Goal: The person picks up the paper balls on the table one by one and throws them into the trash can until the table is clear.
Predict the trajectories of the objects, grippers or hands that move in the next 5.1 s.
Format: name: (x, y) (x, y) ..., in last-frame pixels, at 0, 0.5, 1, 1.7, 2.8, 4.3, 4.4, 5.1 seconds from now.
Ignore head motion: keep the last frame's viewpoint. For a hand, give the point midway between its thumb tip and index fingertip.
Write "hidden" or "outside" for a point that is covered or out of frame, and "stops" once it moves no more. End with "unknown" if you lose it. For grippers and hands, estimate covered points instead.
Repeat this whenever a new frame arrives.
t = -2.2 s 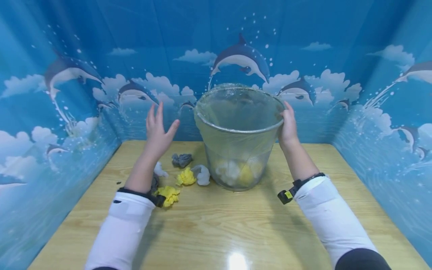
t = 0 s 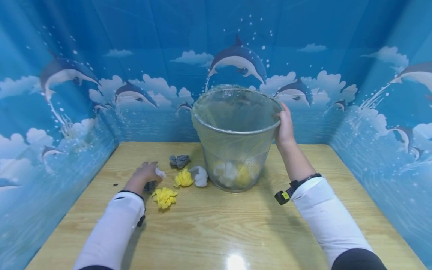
white crumpled paper ball: (159, 173) (161, 172) (162, 171) (160, 162) (156, 139) (173, 95) (177, 94) (205, 92)
left hand: (158, 171) (160, 173) (161, 172) (160, 162) (157, 138) (176, 92) (179, 90) (209, 90)

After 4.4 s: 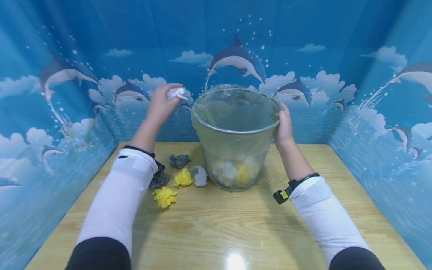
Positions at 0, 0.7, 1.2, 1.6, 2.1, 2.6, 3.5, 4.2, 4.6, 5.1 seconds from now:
white crumpled paper ball: (176, 94) (205, 92) (219, 96) (224, 97) hidden hidden hidden hidden hidden hidden
left hand: (179, 90) (209, 90) (224, 94) (229, 96) (232, 92) unknown

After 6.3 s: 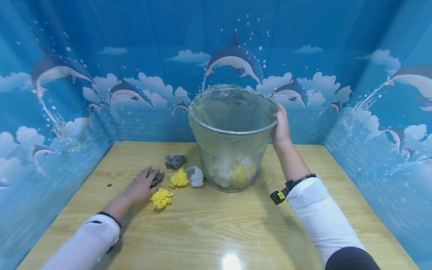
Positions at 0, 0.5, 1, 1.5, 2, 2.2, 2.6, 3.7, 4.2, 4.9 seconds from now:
dark gray crumpled paper ball: (157, 178) (160, 178) (162, 179) (163, 181) (161, 182) (161, 181) (158, 173) (158, 125) (170, 105) (206, 95)
left hand: (159, 177) (163, 178) (165, 180) (165, 183) (164, 184) (163, 183) (160, 173) (164, 121) (176, 101) (212, 91)

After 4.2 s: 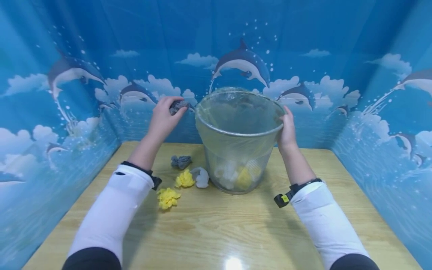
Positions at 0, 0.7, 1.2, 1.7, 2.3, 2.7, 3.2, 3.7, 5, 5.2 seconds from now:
dark gray crumpled paper ball: (178, 106) (214, 97) (230, 94) (233, 97) hidden hidden hidden hidden hidden hidden
left hand: (184, 103) (219, 93) (234, 90) (239, 93) stops

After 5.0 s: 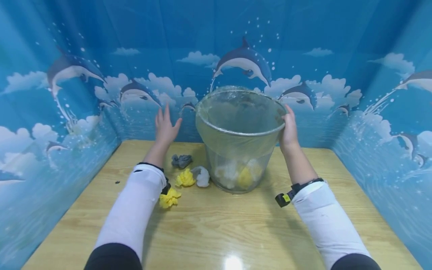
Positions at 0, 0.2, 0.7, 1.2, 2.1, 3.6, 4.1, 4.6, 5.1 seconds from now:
gray crumpled paper ball: (182, 160) (182, 160) (182, 160) (186, 160) (187, 160) (172, 147) (169, 127) (170, 107) (181, 95)
left hand: (172, 111) (174, 119) (179, 137) (185, 150) (187, 161) (173, 150) (170, 127) (173, 104) (184, 91)

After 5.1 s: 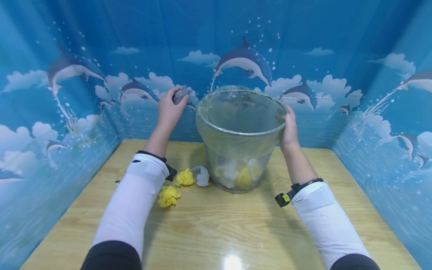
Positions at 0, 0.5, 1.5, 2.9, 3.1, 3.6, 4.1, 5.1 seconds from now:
gray crumpled paper ball: (181, 94) (205, 92) (229, 97) hidden hidden hidden hidden hidden
left hand: (184, 90) (210, 86) (234, 94) (201, 113) (197, 118) (183, 134) (182, 164) (173, 208)

